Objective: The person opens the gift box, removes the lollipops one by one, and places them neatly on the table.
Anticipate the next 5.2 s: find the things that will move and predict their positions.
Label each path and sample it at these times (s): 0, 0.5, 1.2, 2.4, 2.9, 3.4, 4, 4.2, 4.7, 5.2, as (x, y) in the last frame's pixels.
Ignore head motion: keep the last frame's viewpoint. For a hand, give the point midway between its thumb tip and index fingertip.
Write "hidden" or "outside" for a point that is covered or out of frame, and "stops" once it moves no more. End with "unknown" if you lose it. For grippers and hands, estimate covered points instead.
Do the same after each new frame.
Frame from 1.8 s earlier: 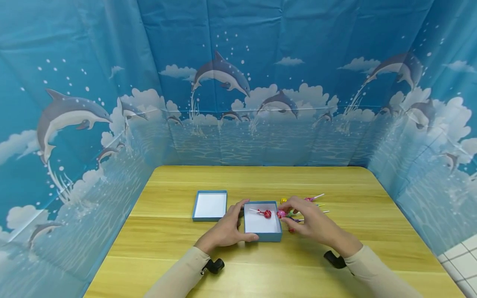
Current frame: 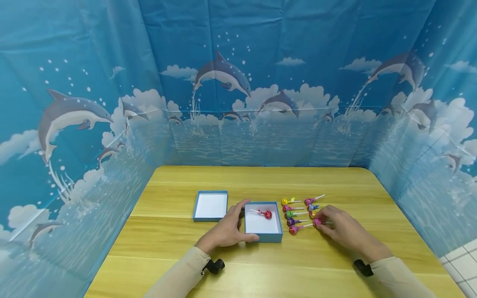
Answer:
red lollipop: (267, 214) (267, 214) (267, 214) (267, 214) (265, 216) (259, 219) (253, 230) (253, 230) (251, 231) (254, 223)
right hand: (321, 223) (321, 221) (315, 215) (268, 213) (266, 217) (265, 226) (266, 225) (266, 229) (259, 234) (263, 226)

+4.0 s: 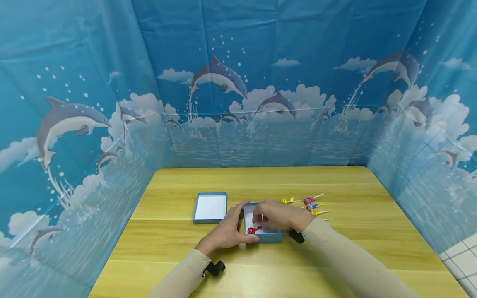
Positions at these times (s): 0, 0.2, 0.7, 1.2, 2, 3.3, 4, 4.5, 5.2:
red lollipop: (253, 230) (252, 230) (250, 231) (253, 224) (260, 219) (302, 215) (322, 223) (320, 230) (318, 228)
right hand: (265, 225) (265, 229) (259, 235) (262, 227) (267, 221) (308, 216) (327, 224) (325, 232) (325, 229)

